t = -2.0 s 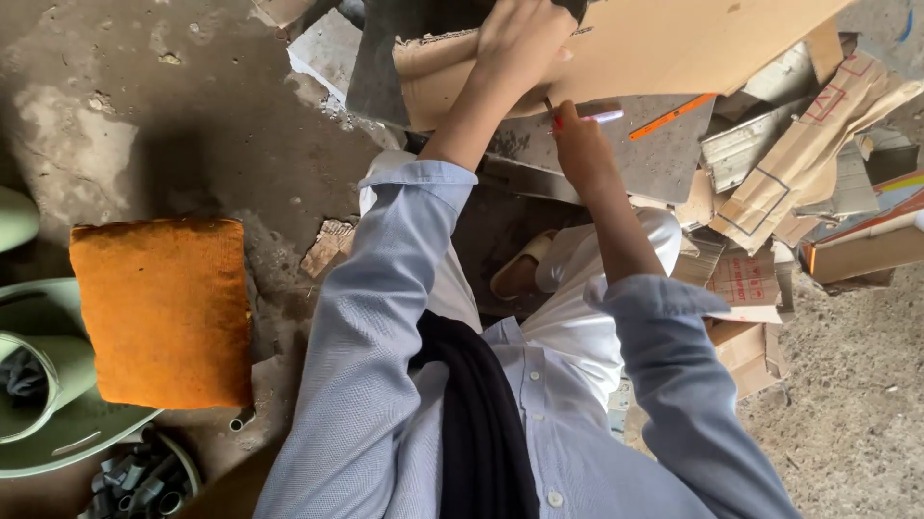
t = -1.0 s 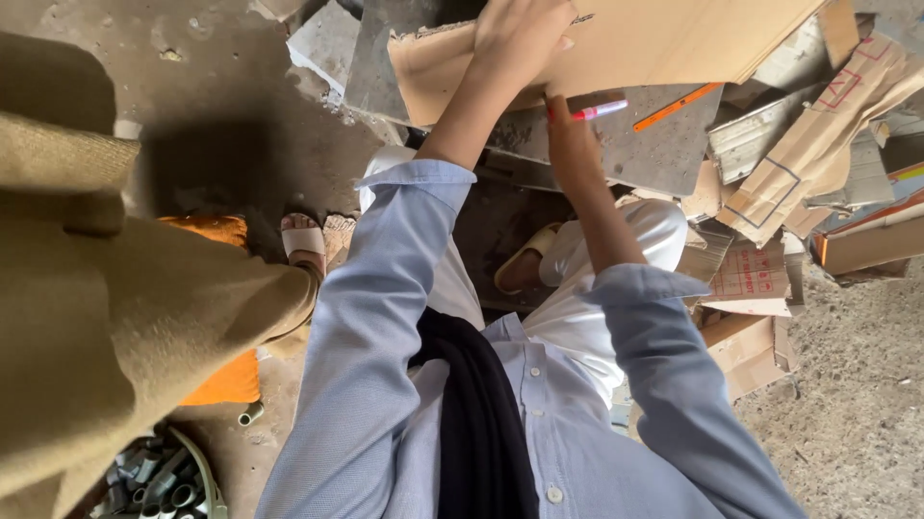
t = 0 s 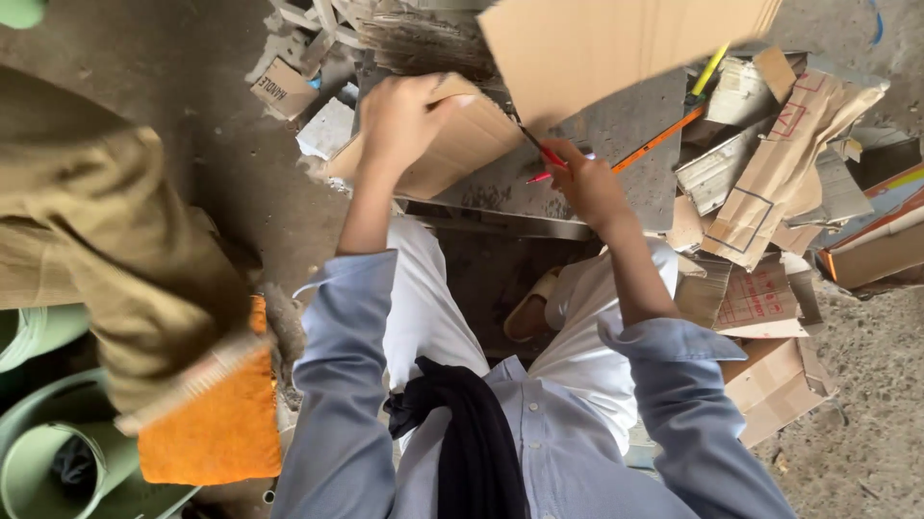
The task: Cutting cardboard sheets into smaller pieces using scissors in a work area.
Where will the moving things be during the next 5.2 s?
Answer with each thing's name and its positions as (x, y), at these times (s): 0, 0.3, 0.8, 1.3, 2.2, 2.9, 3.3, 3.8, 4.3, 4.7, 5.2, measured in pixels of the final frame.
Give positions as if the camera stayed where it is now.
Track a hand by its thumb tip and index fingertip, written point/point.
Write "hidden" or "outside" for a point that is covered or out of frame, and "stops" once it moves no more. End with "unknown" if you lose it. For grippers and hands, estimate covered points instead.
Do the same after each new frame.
small brown cardboard panel: (448, 144) (464, 142) (481, 148) (485, 158) (416, 163) (435, 175) (434, 181) (440, 181) (442, 181) (427, 167) (472, 146)
large brown cardboard sheet: (614, 43) (547, 26) (538, 22) (461, 51) (467, 75) (497, 92) (490, 91) (502, 111) (494, 100) (474, 87) (474, 87)
red-handled knife: (546, 150) (569, 133) (588, 122) (560, 141) (558, 164) hidden hidden hidden hidden hidden (599, 179)
left hand: (469, 98)/(448, 80) (429, 114)/(430, 110) (440, 132)/(433, 119) (513, 137)/(515, 104) (504, 145)/(497, 134) (530, 153)/(527, 144) (511, 146)/(511, 151) (529, 151)/(532, 161) (527, 148)/(524, 154) (472, 128)/(470, 129) (480, 115)/(469, 109)
right hand: (551, 166)/(544, 147) (580, 152)/(565, 124) (610, 146)/(584, 118) (557, 166)/(549, 134) (563, 184)/(555, 156) (617, 170)/(574, 131) (617, 175)/(593, 161) (596, 173)/(582, 168) (632, 184)/(612, 171) (714, 158)/(701, 154) (593, 203)/(591, 200)

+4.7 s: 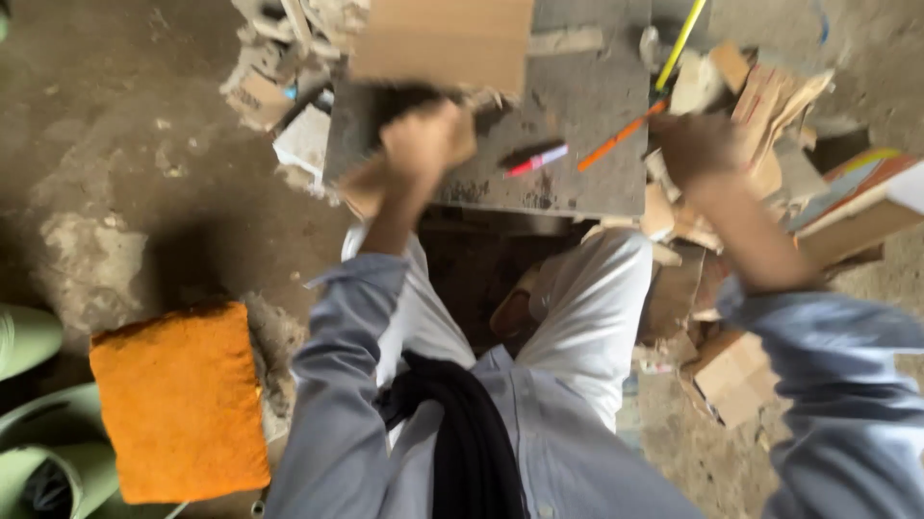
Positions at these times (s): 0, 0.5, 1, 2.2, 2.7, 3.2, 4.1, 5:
small brown cardboard panel: (404, 161) (448, 138) (474, 145) (398, 163) (396, 162) (397, 160) (399, 158) (406, 170)
red-handled knife: hidden (571, 166) (595, 103) (521, 174) (523, 176) (526, 175) (519, 150) (507, 133)
left hand: (446, 122)/(445, 123) (453, 108)/(442, 102) (389, 109)/(391, 114) (486, 130)/(483, 128) (492, 125)/(482, 122) (493, 121)/(482, 127) (493, 120)/(481, 118) (482, 139)/(479, 138)
right hand: (676, 142)/(665, 139) (565, 188)/(564, 187) (559, 119)/(554, 133) (528, 207)/(523, 166) (535, 211)/(529, 172) (534, 206)/(530, 166) (535, 187)/(522, 137) (537, 182)/(512, 126)

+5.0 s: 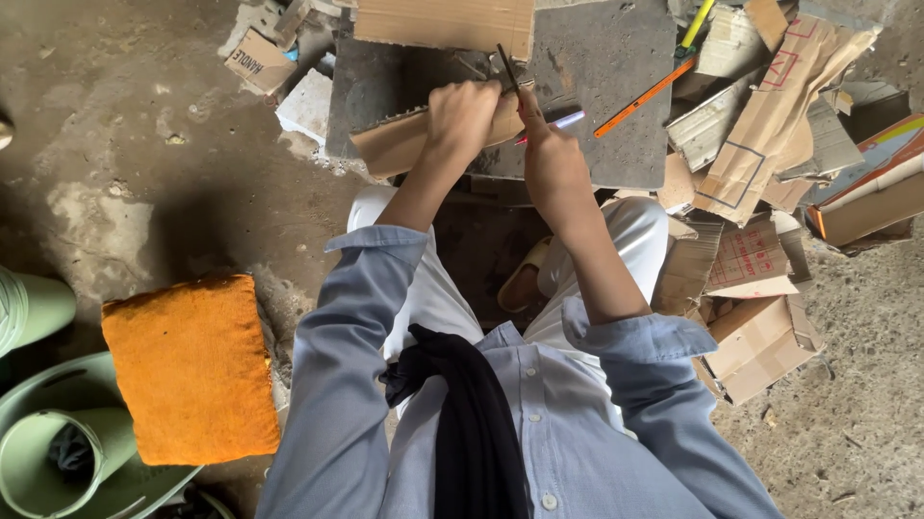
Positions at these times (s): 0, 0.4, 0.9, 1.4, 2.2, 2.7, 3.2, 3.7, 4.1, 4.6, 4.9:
left hand: (493, 105)/(489, 104) (511, 96)/(491, 94) (483, 102)/(488, 82) (491, 103)/(492, 87) (501, 98)/(489, 92) (495, 94)/(488, 99) (490, 90)/(483, 93) (485, 108)/(487, 112) (486, 87)/(483, 96) (476, 92)/(480, 99) (479, 93)/(484, 97)
right hand: (550, 152)/(525, 90) (561, 162)/(537, 104) (557, 158)/(526, 91) (555, 155)/(527, 91) (547, 155)/(532, 105) (553, 150)/(523, 89) (545, 152)/(529, 96) (545, 144)/(519, 94) (554, 151)/(527, 100) (544, 143)/(518, 94) (533, 132)/(515, 90)

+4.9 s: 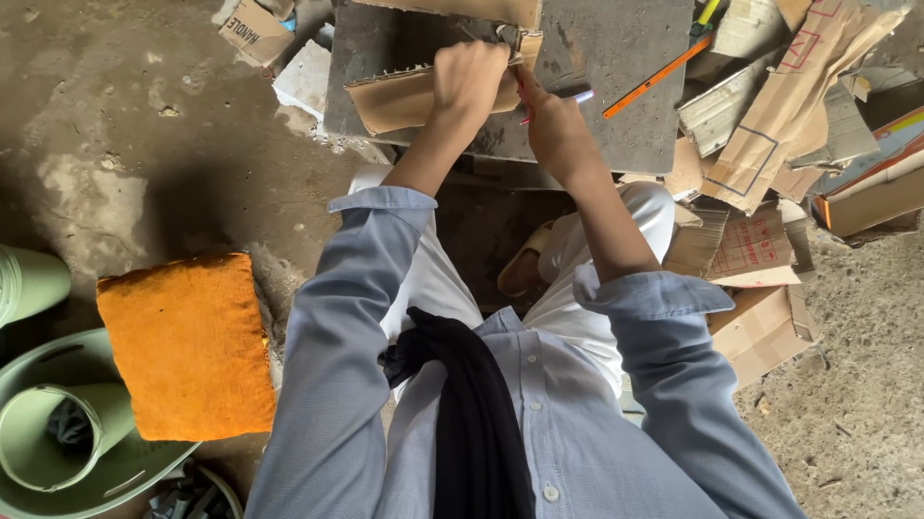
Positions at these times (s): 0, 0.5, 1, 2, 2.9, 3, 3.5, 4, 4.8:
small brown cardboard panel: (414, 98) (422, 103) (413, 96) (412, 90) (392, 91) (380, 78) (496, 95) (451, 94) (439, 118)
red-handled knife: (521, 87) (525, 95) (525, 95) (519, 89) (508, 95) (522, 108) (623, 87) (542, 125) (537, 138)
left hand: (484, 67)/(491, 71) (492, 75)/(507, 43) (475, 64)/(485, 73) (477, 60)/(484, 56) (480, 53)/(467, 51) (448, 41)/(443, 33) (466, 48)/(454, 30) (484, 61)/(462, 58) (517, 99)/(511, 100)
right hand: (542, 109)/(524, 63) (546, 129)/(533, 82) (544, 128)/(531, 81) (547, 137)/(529, 82) (530, 133)/(510, 83) (544, 147)/(526, 99) (588, 109)/(585, 99) (542, 147)/(536, 139) (537, 161)/(539, 127)

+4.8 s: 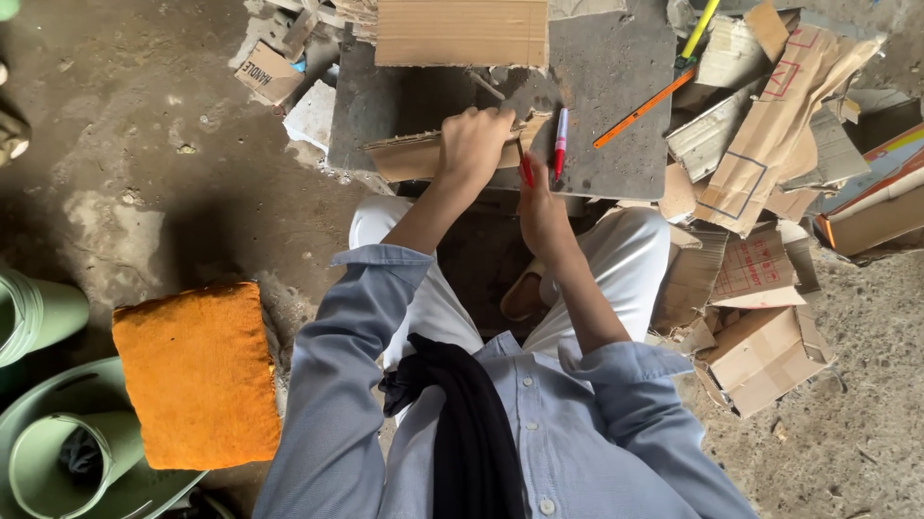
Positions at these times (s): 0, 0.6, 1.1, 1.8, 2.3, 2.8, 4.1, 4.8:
small brown cardboard panel: (433, 151) (432, 159) (432, 154) (437, 155) (434, 149) (436, 154) (443, 141) (433, 115)
red-handled knife: (527, 167) (520, 145) (520, 157) (518, 150) (527, 169) (523, 153) (516, 160) (515, 156)
left hand: (506, 132)/(501, 133) (489, 142)/(500, 146) (503, 123)/(503, 134) (507, 130)/(507, 116) (515, 124)/(507, 116) (510, 134)/(507, 137) (405, 149)/(308, 121) (520, 141)/(523, 93)
right hand: (528, 189)/(529, 158) (541, 182)/(524, 155) (524, 180)/(524, 147) (521, 155)/(517, 157) (530, 190)/(533, 162) (543, 180)/(525, 163) (510, 171)/(510, 151) (519, 177)/(519, 150)

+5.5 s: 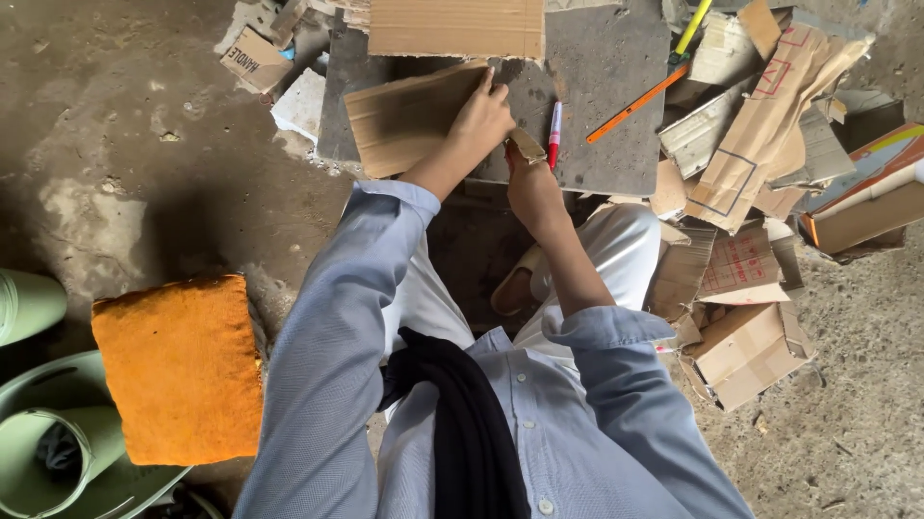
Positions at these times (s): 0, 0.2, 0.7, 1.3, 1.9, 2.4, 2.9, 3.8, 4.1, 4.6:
small brown cardboard panel: (420, 118) (421, 117) (424, 103) (431, 103) (420, 101) (422, 97) (417, 100) (417, 100) (410, 103) (492, 139)
left hand: (495, 128)/(491, 132) (495, 129)/(489, 130) (500, 122)/(497, 127) (495, 127)/(494, 127) (499, 115)/(495, 119) (493, 121)/(488, 121) (492, 128)/(490, 127) (495, 137)/(492, 132) (493, 130)/(486, 135) (518, 113)/(512, 107)
right hand: (514, 161)/(506, 145) (513, 153)/(504, 147) (509, 147)/(503, 144) (517, 158)/(504, 157) (500, 165)/(496, 137) (497, 166)/(498, 151) (502, 184)/(500, 152) (513, 203)/(504, 156) (508, 205)/(498, 155) (523, 183)/(518, 167)

